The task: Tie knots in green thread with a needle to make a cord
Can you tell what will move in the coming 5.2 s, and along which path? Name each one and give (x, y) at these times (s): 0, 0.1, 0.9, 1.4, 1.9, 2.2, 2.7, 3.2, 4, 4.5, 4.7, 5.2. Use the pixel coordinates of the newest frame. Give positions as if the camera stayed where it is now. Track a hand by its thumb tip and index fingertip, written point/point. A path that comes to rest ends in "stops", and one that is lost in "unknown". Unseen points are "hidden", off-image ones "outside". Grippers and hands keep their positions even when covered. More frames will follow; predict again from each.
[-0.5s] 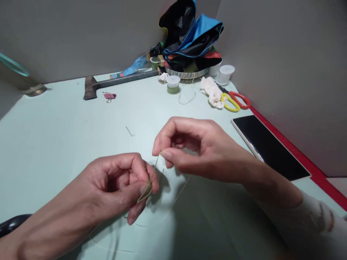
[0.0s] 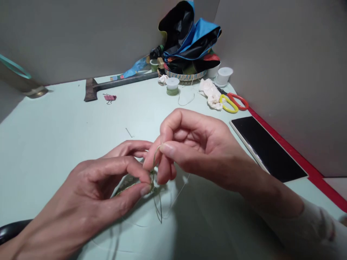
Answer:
green knotted thread with needle: (151, 185) (152, 186) (148, 200) (139, 174) (126, 162) (128, 163) (128, 165) (129, 165) (143, 187) (147, 189) (147, 189) (146, 205)
left hand: (154, 179)/(152, 190) (153, 177)/(152, 189) (163, 172)/(167, 153) (152, 164)/(140, 179) (144, 121)/(145, 132) (135, 151)/(128, 167) (139, 134)/(138, 149) (149, 101)/(150, 122) (153, 171)/(139, 192) (155, 181)/(141, 198) (152, 177)/(141, 192) (153, 194)/(138, 209)
right hand: (143, 166)/(168, 151) (145, 166)/(166, 152) (141, 171)/(156, 153) (135, 167)/(151, 154) (106, 216)/(139, 183) (106, 209)/(140, 192) (148, 197)/(163, 205) (155, 203)/(164, 210) (126, 173)/(143, 155) (134, 172)/(144, 160) (133, 168)/(151, 159) (137, 145)/(155, 143)

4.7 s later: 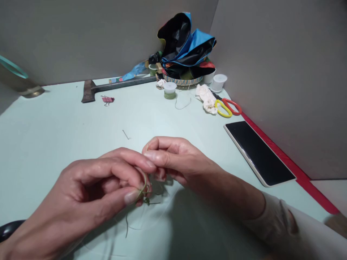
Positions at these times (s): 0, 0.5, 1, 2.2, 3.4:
green knotted thread with needle: (144, 194) (143, 209) (141, 186) (135, 173) (134, 173)
left hand: (149, 182)/(137, 197) (149, 199)/(135, 214) (142, 184)/(130, 199) (147, 124)/(144, 140) (138, 167)/(130, 180)
right hand: (130, 174)/(148, 164) (134, 151)/(152, 149) (155, 137)/(159, 139) (148, 195)/(157, 219) (146, 170)/(139, 189)

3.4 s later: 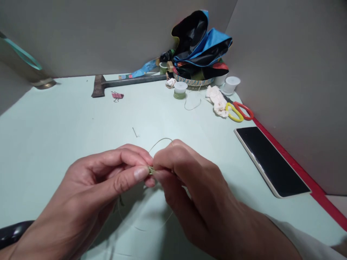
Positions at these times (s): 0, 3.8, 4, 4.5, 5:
green knotted thread with needle: (151, 171) (158, 166) (157, 164) (155, 159) (158, 161)
left hand: (154, 165)/(146, 178) (164, 155)/(160, 169) (176, 140)/(171, 153) (157, 153)/(156, 171) (177, 132)/(175, 143)
right hand: (162, 169)/(157, 187) (157, 157)/(165, 165) (163, 151)/(159, 142) (128, 194)/(155, 204) (127, 186)/(156, 197)

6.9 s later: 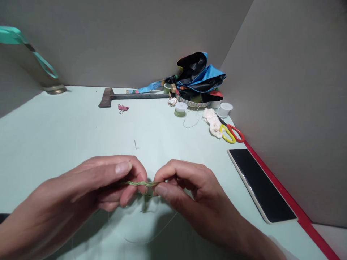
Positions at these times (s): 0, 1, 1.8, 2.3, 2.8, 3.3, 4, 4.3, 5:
green knotted thread with needle: (145, 184) (151, 191) (147, 178) (148, 186) (148, 192) (151, 204) (148, 193) (147, 189) (148, 182)
left hand: (134, 162)/(136, 195) (150, 183)/(137, 197) (149, 163)/(142, 176) (162, 181)/(140, 196) (157, 185)/(139, 193) (164, 197)/(139, 210) (154, 176)/(141, 195) (161, 182)/(142, 193) (160, 171)/(135, 193)
right hand: (148, 189)/(154, 195) (141, 182)/(161, 189) (149, 194)/(150, 181) (127, 201)/(154, 196) (125, 217)/(166, 214) (159, 171)/(161, 179) (124, 220)/(149, 202) (143, 188)/(160, 202) (155, 189)/(179, 206)

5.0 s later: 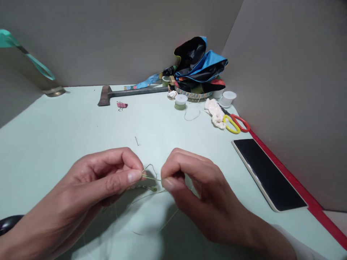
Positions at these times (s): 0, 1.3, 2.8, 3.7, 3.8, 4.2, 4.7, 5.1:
green knotted thread with needle: (148, 178) (153, 174) (154, 183) (155, 182) (155, 182) (154, 181) (153, 203) (157, 191)
left hand: (159, 166)/(137, 189) (154, 172)/(150, 182) (159, 182)/(151, 205) (160, 182)/(145, 200) (162, 182)/(145, 203) (157, 178)/(144, 201) (154, 164)/(153, 195) (171, 201)/(153, 202)
right hand: (156, 184)/(181, 199) (161, 175)/(179, 183) (150, 186)/(163, 192) (144, 207)/(162, 192) (146, 201)/(163, 191) (154, 197)/(175, 194) (149, 182)/(156, 191) (153, 177)/(156, 172)

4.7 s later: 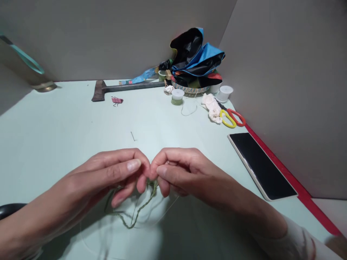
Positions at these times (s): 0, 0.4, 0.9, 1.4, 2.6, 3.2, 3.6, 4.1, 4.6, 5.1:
green knotted thread with needle: (149, 195) (153, 183) (154, 174) (152, 177) (148, 187) (113, 207) (123, 204) (136, 198) (143, 206) (146, 188)
left hand: (150, 158)/(150, 188) (166, 193)/(149, 194) (164, 168)/(159, 183) (152, 176)/(145, 197) (148, 182)/(145, 193) (125, 200)/(126, 213) (128, 172)/(136, 213) (150, 165)/(146, 205) (161, 175)/(153, 208) (158, 161)/(153, 184)
right hand: (145, 175)/(152, 183) (149, 170)/(152, 166) (147, 177)/(156, 162) (137, 189)/(155, 162) (160, 156)/(160, 155) (155, 174)/(158, 175) (150, 158)/(157, 170) (165, 135)/(173, 152) (156, 154)/(156, 152) (136, 178)/(155, 173)

